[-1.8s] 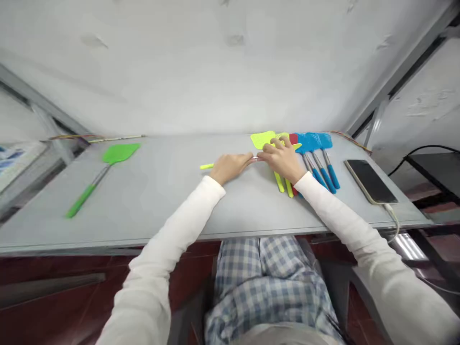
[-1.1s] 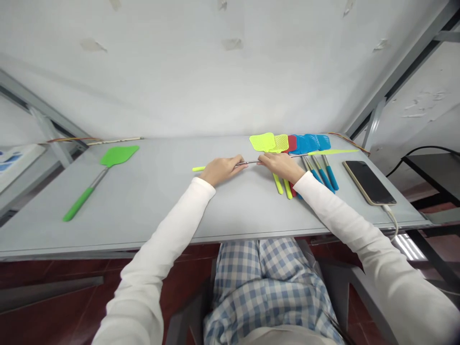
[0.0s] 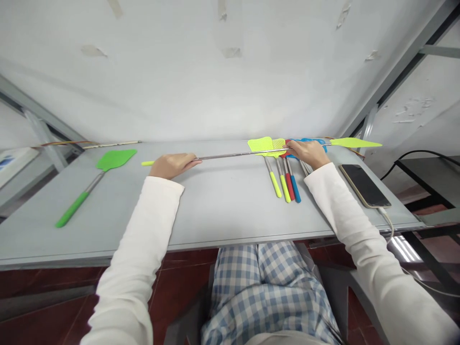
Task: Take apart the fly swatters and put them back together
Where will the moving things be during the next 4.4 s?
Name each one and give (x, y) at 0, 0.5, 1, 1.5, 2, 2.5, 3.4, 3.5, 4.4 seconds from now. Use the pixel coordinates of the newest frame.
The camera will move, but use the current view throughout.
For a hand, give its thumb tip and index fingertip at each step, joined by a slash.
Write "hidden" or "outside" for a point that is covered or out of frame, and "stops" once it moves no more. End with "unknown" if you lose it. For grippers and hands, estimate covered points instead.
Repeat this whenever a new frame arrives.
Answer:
yellow telescopic fly swatter: (255, 153) (251, 150) (256, 153) (260, 163) (255, 160) (239, 151) (235, 166) (235, 166) (246, 163)
left hand: (199, 160)/(190, 166) (193, 158)/(182, 163) (197, 161)/(182, 167) (235, 168)/(223, 171) (230, 164)/(217, 168) (214, 160)/(203, 166) (237, 170)/(226, 171) (237, 169)/(227, 169) (250, 160)/(251, 171)
right hand: (287, 148)/(289, 147) (298, 142)/(301, 147) (304, 140)/(310, 147) (265, 158)/(275, 161) (271, 153)/(270, 154) (277, 153)/(278, 134) (270, 163)/(261, 164) (269, 162)/(261, 163) (266, 165)/(266, 163)

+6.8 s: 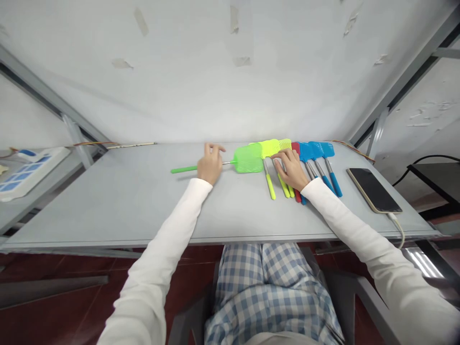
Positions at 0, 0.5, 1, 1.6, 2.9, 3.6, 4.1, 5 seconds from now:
green telescopic fly swatter: (221, 164) (265, 165) (265, 166) (268, 157) (268, 152) (266, 157) (252, 152) (265, 159)
left hand: (216, 155)/(221, 151) (257, 161)/(259, 158) (257, 170)/(252, 169) (248, 163)/(244, 163) (222, 154)/(218, 162) (212, 157)/(210, 165) (202, 150)/(201, 159) (219, 152)/(218, 161)
right hand: (276, 162)/(272, 159) (265, 170)/(259, 163) (270, 168)/(269, 166) (276, 161)/(273, 158) (304, 143)/(307, 150) (301, 144)/(305, 153) (304, 141)/(303, 145) (281, 148)/(282, 161)

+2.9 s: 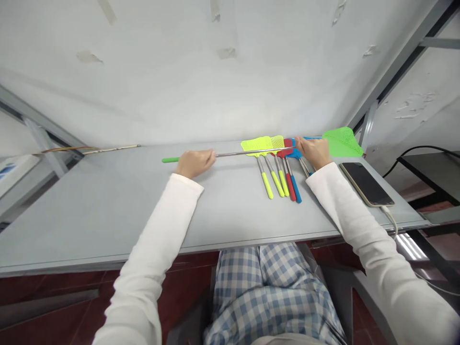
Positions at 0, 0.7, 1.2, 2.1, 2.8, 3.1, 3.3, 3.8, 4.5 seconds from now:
green telescopic fly swatter: (260, 150) (258, 156) (244, 151) (258, 157) (243, 154) (234, 154) (238, 157) (242, 163) (250, 163)
left hand: (211, 155)/(208, 163) (201, 158)/(200, 167) (190, 152)/(190, 160) (208, 153)/(209, 162) (209, 150)/(209, 161) (199, 150)/(200, 160) (210, 152)/(210, 162) (237, 158)/(237, 170) (245, 168)/(243, 166)
right hand: (296, 139)/(300, 147) (293, 141)/(297, 150) (297, 137)/(296, 141) (273, 145)/(275, 159) (290, 135)/(296, 124) (291, 135)/(295, 127) (288, 137)/(292, 127) (265, 150)/(270, 132) (259, 164)/(254, 162)

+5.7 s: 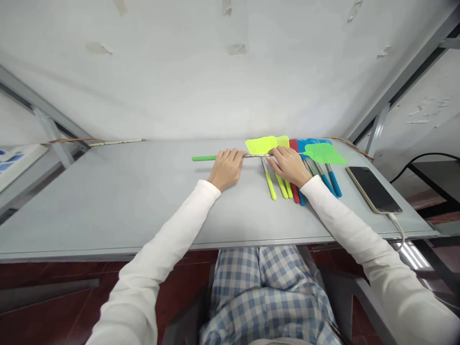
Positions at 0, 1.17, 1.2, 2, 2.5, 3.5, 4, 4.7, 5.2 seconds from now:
green telescopic fly swatter: (267, 155) (280, 162) (280, 162) (280, 153) (268, 155) (258, 155) (255, 154) (243, 154) (244, 158)
left hand: (243, 160)/(246, 156) (240, 159)/(234, 169) (241, 159)/(234, 169) (221, 153)/(216, 164) (199, 149)/(197, 162) (206, 147)/(204, 158) (213, 147)/(211, 159) (207, 150)/(205, 159) (223, 152)/(221, 164)
right hand: (267, 158)/(270, 157) (269, 155)/(278, 164) (269, 156)/(277, 165) (289, 146)/(295, 158) (299, 140)/(295, 145) (283, 147)/(289, 157) (283, 142)/(282, 146) (296, 138)/(294, 138) (284, 144)/(279, 141)

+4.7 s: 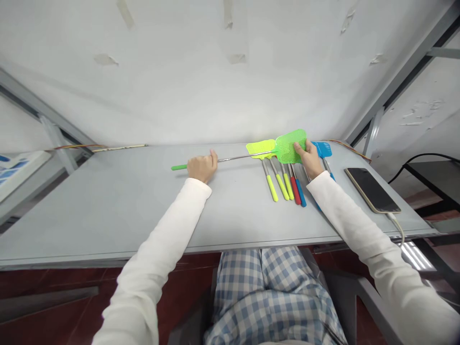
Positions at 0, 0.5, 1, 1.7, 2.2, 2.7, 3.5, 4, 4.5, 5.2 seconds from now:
green telescopic fly swatter: (244, 157) (246, 161) (246, 163) (252, 164) (257, 168) (259, 168) (228, 169) (198, 173) (180, 172) (130, 174)
bunch of colorful fly swatters: (293, 171) (293, 171) (293, 171) (293, 171) (293, 171) (294, 170) (242, 177) (225, 176) (203, 174) (152, 176)
left hand: (209, 153)/(207, 162) (225, 156)/(222, 168) (239, 156)/(238, 169) (253, 168)/(252, 169) (257, 167)/(256, 166) (255, 170)/(259, 167) (231, 168)/(231, 168) (256, 180)/(246, 159) (224, 178)/(209, 162) (178, 177)/(160, 162)
right hand: (296, 141)/(293, 141) (284, 147)/(280, 144) (277, 149)/(273, 148) (303, 148)/(296, 149) (310, 151)/(309, 150) (317, 159)/(319, 164) (255, 167)/(256, 170) (265, 160)/(263, 159) (269, 165)/(264, 165) (269, 167)/(263, 168)

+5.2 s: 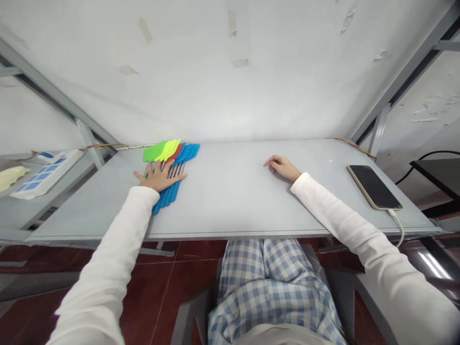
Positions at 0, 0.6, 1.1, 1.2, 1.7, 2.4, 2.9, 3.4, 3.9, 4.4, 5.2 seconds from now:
blue telescopic fly swatter: hidden (181, 172) (181, 172) (180, 172) (223, 163) (207, 161) (243, 170) (256, 163) (262, 164) (257, 169) (258, 165)
blue telescopic fly swatter: hidden (177, 172) (177, 172) (176, 172) (221, 164) (193, 168) (194, 164) stops
left hand: (188, 173)/(173, 160) (235, 163)/(234, 159) (195, 162)/(191, 155) (187, 163)/(182, 156) (225, 164)/(227, 158) (210, 162)/(199, 157) (242, 172)/(242, 169) (251, 169)/(255, 163) (266, 165)/(264, 163) (263, 168)/(264, 168) (265, 165)/(266, 166)

